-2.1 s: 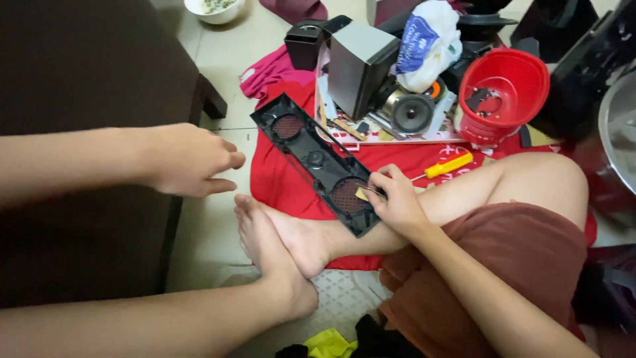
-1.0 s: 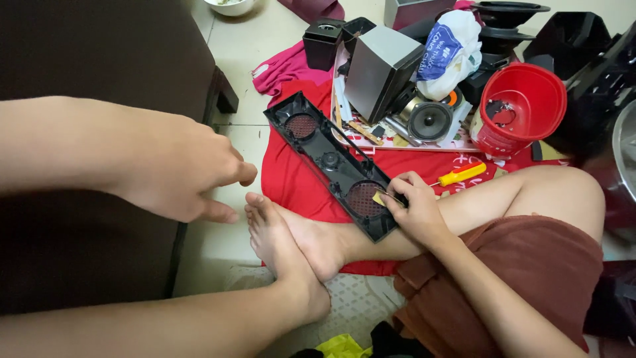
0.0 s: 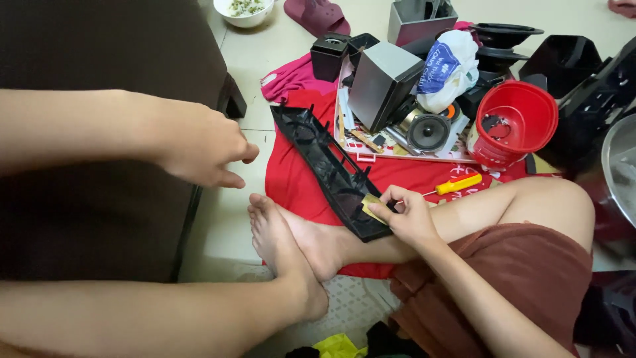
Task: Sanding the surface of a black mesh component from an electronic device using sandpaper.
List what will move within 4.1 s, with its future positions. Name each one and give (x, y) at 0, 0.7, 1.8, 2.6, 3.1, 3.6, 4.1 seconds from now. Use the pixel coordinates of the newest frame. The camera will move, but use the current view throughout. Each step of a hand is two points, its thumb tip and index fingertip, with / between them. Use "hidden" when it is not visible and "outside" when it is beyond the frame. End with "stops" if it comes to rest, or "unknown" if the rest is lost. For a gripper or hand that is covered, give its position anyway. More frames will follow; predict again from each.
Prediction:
black plastic speaker grille panel: (328, 169) (329, 173) (320, 171) (316, 170) (294, 146) (298, 154) (302, 155)
small yellow sandpaper piece: (373, 208) (372, 209) (363, 209) (362, 209) (328, 200) (303, 201) (298, 192)
left hand: (241, 183)/(226, 162) (237, 188)/(218, 169) (237, 192)/(222, 172) (249, 181)/(241, 162) (312, 197)/(287, 200) (293, 203)/(286, 187) (274, 201)/(281, 182)
right hand: (372, 208)/(378, 206) (372, 211)/(379, 210) (363, 205)/(370, 204) (362, 210)/(369, 208) (326, 195)/(336, 196) (300, 206)/(309, 205) (301, 198)/(307, 189)

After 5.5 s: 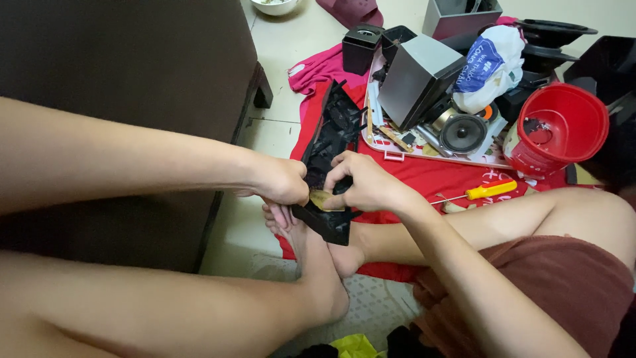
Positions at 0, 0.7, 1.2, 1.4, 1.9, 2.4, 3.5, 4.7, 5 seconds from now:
black plastic speaker grille panel: (326, 154) (325, 156) (326, 154) (324, 154) (329, 155) (330, 160) (330, 161) (341, 163) (346, 165)
small yellow sandpaper piece: (324, 201) (324, 211) (318, 198) (324, 187) (323, 194) (336, 196) (339, 187) (348, 202) (357, 209)
left hand: (300, 202)/(296, 205) (297, 200)/(293, 208) (304, 203)/(295, 203) (301, 201)/(294, 200) (304, 208)/(296, 205) (313, 223)/(299, 217) (308, 212)/(295, 214) (288, 203)/(279, 204) (275, 187)/(262, 171)
right hand: (322, 208)/(325, 198) (325, 225)/(323, 212) (320, 202)/(326, 197) (330, 193)/(336, 190) (331, 198)/(334, 192) (340, 202)/(341, 200) (341, 196)/(343, 192) (350, 206)/(343, 199) (353, 206)/(355, 208)

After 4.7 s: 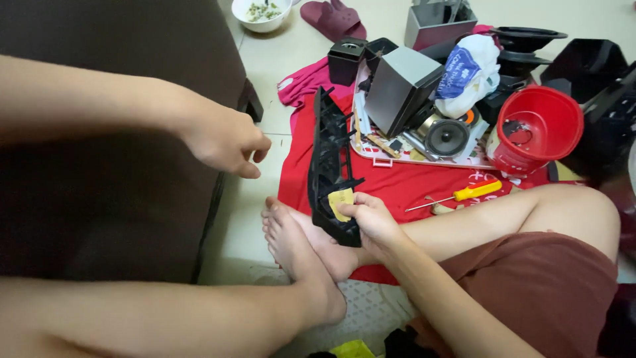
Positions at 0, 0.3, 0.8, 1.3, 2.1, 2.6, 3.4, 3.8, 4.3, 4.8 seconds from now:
black plastic speaker grille panel: (331, 167) (336, 169) (337, 175) (350, 177) (336, 202) (362, 214) (369, 221) (370, 221) (364, 207) (376, 214)
small yellow sandpaper piece: (340, 204) (349, 210) (351, 214) (374, 211) (371, 231) (372, 192) (365, 192) (367, 190) (407, 159) (385, 167)
left hand: (283, 208)/(274, 210) (268, 191)/(255, 177) (246, 211)/(239, 194) (287, 196)/(279, 186) (301, 178)/(328, 172) (329, 172)/(347, 166) (335, 166)/(358, 167) (342, 162)/(363, 166) (339, 156)/(372, 168) (361, 161)/(388, 177)
right hand: (342, 208)/(335, 202) (345, 208)/(347, 209) (346, 212)/(349, 214) (379, 218)/(374, 212) (365, 236)/(367, 224) (373, 196)/(382, 185) (363, 201)/(369, 195) (364, 195)/(370, 191) (401, 158)/(394, 165) (377, 167)/(387, 171)

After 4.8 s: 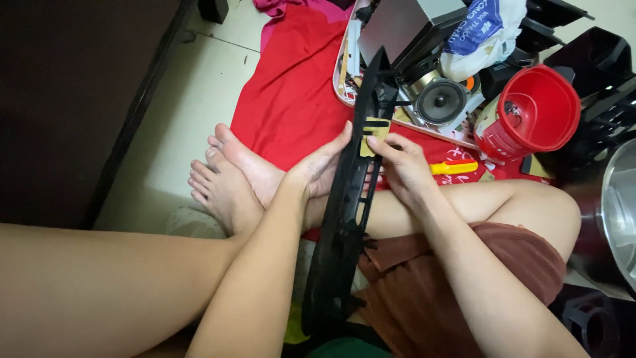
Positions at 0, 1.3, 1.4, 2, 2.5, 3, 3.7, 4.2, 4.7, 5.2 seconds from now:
black plastic speaker grille panel: (348, 189) (345, 191) (345, 190) (345, 190) (344, 188) (341, 190) (341, 190) (342, 192) (344, 195) (301, 160)
small yellow sandpaper piece: (375, 136) (375, 141) (377, 139) (375, 142) (374, 143) (370, 151) (369, 121) (371, 118) (376, 120) (397, 114)
left hand: (349, 121)/(372, 149) (357, 118)/(377, 153) (356, 118)/(377, 153) (358, 118)/(375, 151) (358, 117)/(375, 153) (343, 112)/(361, 139) (348, 108)/(364, 142) (345, 111)/(370, 149) (355, 125)/(368, 151) (312, 77)/(296, 109)
right hand: (366, 134)/(375, 142) (363, 139)/(373, 145) (364, 137)/(372, 144) (362, 143)/(369, 142) (366, 138)/(369, 140) (356, 147)/(365, 144) (361, 127)/(370, 122) (357, 120)/(371, 116) (367, 127)/(374, 118) (387, 113)/(393, 112)

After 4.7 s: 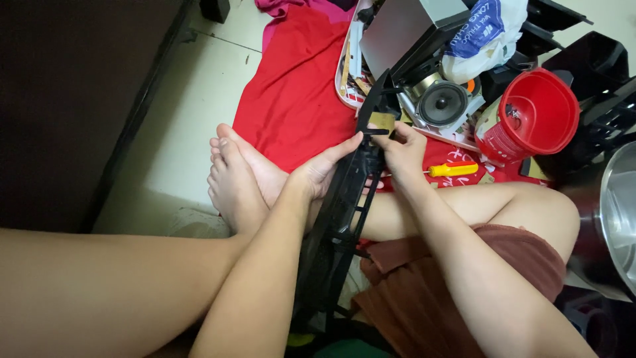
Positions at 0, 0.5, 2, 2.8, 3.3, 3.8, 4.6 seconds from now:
black plastic speaker grille panel: (347, 199) (304, 163) (320, 111) (311, 100) (301, 91) (313, 77) (307, 90)
small yellow sandpaper piece: (381, 124) (402, 119) (357, 129) (356, 156) (355, 136) (355, 152) (354, 146)
left hand: (360, 129)/(371, 156) (319, 80)/(301, 111) (283, 67)/(295, 78) (281, 87)/(282, 93) (277, 97)/(286, 102) (308, 108)/(297, 119) (311, 121)/(299, 125)
right hand: (371, 131)/(378, 122) (392, 118)/(397, 117) (368, 133)/(367, 133) (356, 159)/(363, 154) (356, 139)/(370, 132) (358, 154)/(382, 128) (352, 154)/(368, 137)

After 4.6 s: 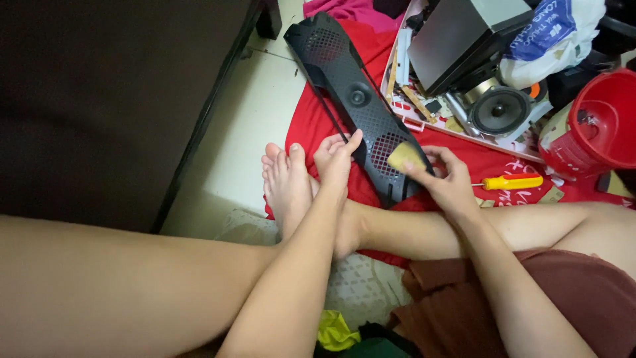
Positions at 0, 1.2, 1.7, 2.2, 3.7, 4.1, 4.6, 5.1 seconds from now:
small yellow sandpaper piece: (404, 157) (418, 159) (384, 135) (377, 122) (380, 121) (378, 121) (382, 122) (406, 141)
left hand: (361, 132)/(348, 136) (390, 169)/(374, 140) (389, 173)/(372, 141) (388, 182)/(372, 141) (390, 183)/(377, 145) (390, 181)/(376, 145) (391, 183)/(376, 145) (390, 177)/(366, 140)
right hand: (402, 166)/(419, 148) (413, 167)/(426, 156) (383, 137)/(394, 135) (377, 125)/(389, 129) (379, 125)/(392, 132) (378, 126)/(391, 133) (380, 127)/(390, 133) (401, 148)/(415, 151)

